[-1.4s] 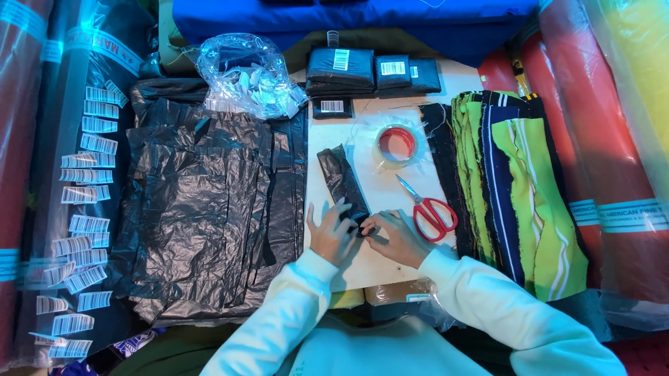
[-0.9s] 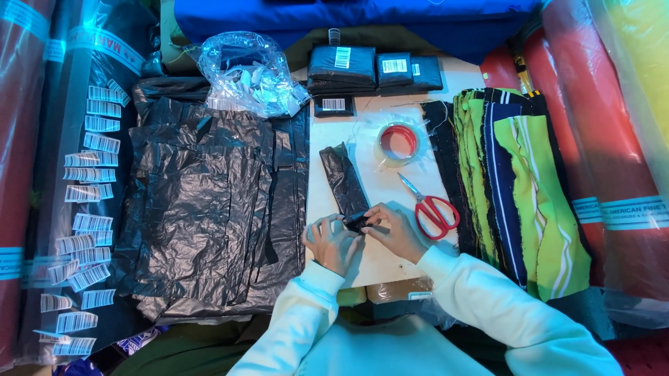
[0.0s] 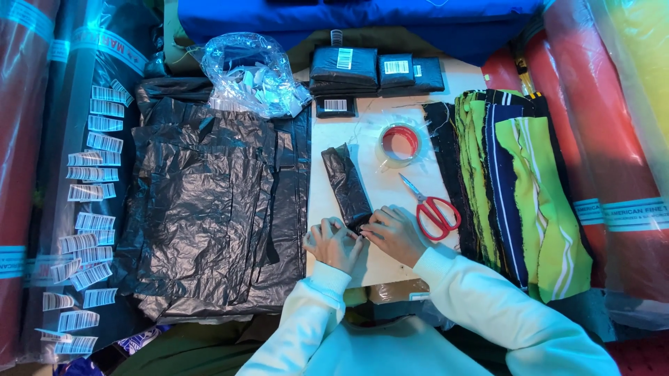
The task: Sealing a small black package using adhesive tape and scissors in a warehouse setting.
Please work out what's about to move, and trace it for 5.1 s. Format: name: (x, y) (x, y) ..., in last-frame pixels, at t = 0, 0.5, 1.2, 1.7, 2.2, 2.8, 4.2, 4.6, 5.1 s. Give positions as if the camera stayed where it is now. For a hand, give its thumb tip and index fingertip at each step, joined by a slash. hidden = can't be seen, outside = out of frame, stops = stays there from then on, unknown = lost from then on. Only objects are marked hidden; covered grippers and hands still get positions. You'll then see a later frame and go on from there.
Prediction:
left hand: (360, 239)/(352, 244) (357, 235)/(347, 238) (345, 226)/(336, 231) (365, 248)/(366, 243) (362, 244)/(362, 245) (363, 233)/(362, 235) (349, 214)/(345, 214) (349, 212)/(347, 207) (350, 210)/(343, 207)
right hand: (363, 229)/(369, 231) (364, 229)/(368, 229) (362, 227)/(370, 230) (363, 231)/(370, 224) (363, 230)/(372, 225) (367, 232)/(369, 229) (363, 207)/(364, 209) stops

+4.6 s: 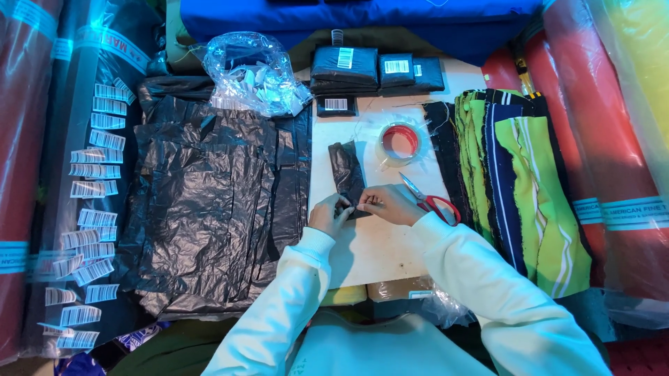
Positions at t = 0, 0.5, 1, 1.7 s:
long black plastic-wrapped package: (349, 181) (349, 180) (349, 183) (354, 221)
left hand: (350, 210)/(348, 206) (350, 208)/(344, 206) (377, 243)/(363, 217) (338, 279)/(337, 246)
right hand: (362, 207)/(363, 208) (364, 204)/(365, 205) (357, 203)/(352, 186) (360, 245)/(352, 208)

